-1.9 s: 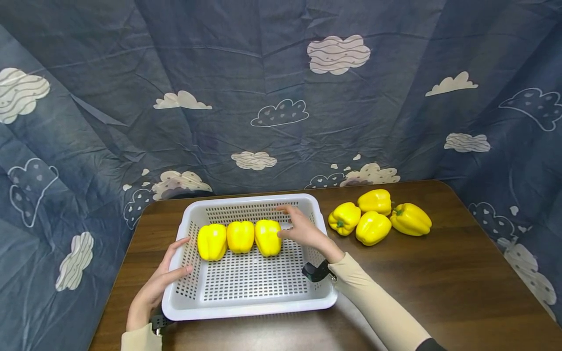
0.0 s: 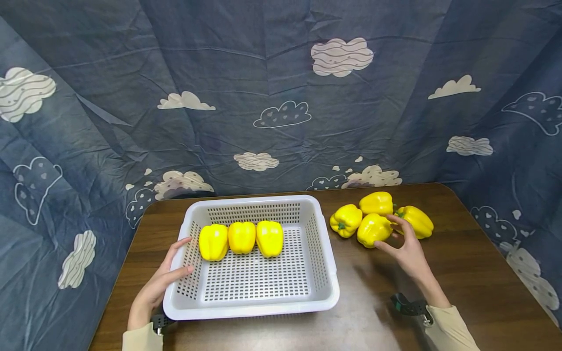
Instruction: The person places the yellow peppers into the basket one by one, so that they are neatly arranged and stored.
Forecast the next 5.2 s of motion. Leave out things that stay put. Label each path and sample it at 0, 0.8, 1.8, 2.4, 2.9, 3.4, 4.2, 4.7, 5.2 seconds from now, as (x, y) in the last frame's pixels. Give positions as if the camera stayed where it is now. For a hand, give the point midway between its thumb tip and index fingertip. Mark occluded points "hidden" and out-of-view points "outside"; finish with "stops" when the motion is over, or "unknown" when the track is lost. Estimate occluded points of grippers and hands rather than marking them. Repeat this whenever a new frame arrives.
yellow bell pepper: (374, 230) (374, 230) (376, 230) (380, 230) (368, 226) (349, 229) (309, 245) (282, 253) (250, 266)
right hand: (389, 227) (387, 229) (387, 230) (391, 229) (380, 226) (361, 228) (320, 243) (293, 251) (261, 264)

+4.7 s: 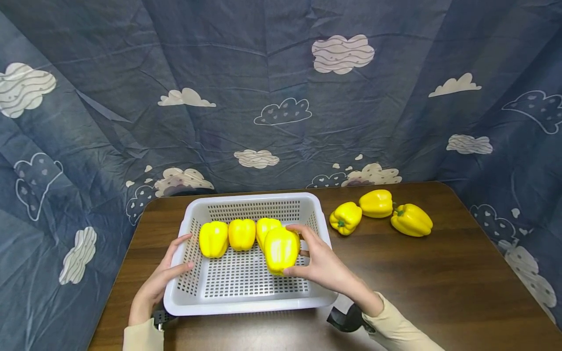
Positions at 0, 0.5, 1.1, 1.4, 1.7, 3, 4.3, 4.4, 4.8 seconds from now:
yellow bell pepper: (282, 251) (250, 263) (222, 276) (217, 278) (213, 278) (206, 281) stops
right hand: (293, 248) (261, 261) (233, 272) (228, 274) (225, 274) (219, 277) (256, 257) (263, 254) (291, 239)

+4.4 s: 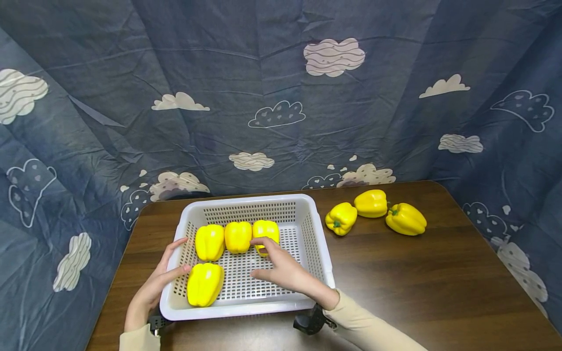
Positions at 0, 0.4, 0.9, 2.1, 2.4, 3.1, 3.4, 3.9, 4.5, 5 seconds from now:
right hand: (260, 256) (286, 240) (323, 224) (358, 219) (358, 222) (363, 219) (364, 218) (361, 225) (352, 221) (353, 221)

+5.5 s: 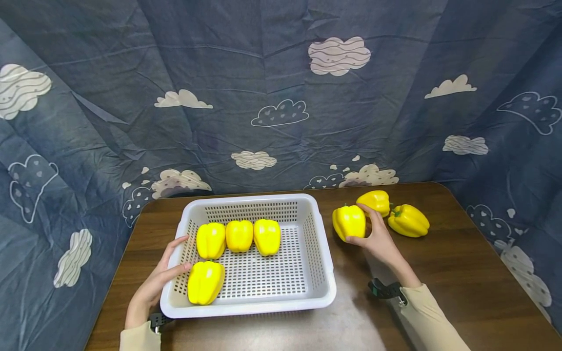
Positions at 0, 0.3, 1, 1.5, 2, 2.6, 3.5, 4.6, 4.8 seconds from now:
yellow bell pepper: (349, 223) (349, 220) (342, 223) (323, 233) (304, 247) (274, 259) (243, 274) (236, 281) (235, 282)
right hand: (360, 220) (361, 218) (353, 219) (334, 229) (312, 242) (282, 255) (250, 270) (244, 274) (244, 275)

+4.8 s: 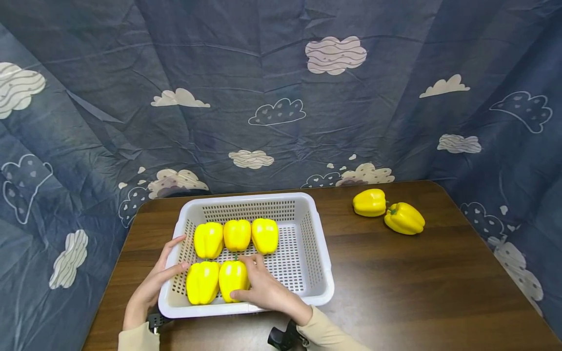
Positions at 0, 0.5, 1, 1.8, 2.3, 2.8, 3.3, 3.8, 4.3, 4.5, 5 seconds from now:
right hand: (243, 274) (247, 269) (263, 261) (302, 243) (338, 232) (379, 229) (407, 227) (425, 221) (426, 216) (424, 215) (421, 221)

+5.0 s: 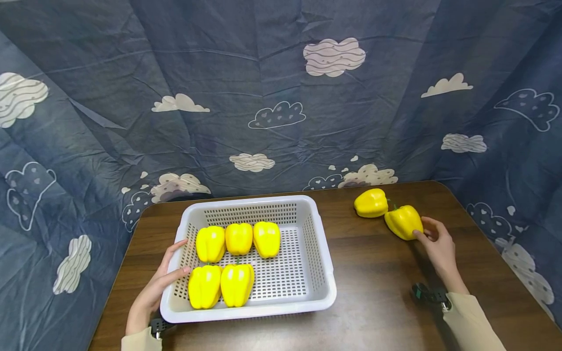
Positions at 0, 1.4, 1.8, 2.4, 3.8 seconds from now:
yellow bell pepper: (404, 222) (399, 226) (399, 225) (400, 225) (324, 241)
right hand: (426, 222) (412, 225) (412, 225) (414, 223) (338, 240)

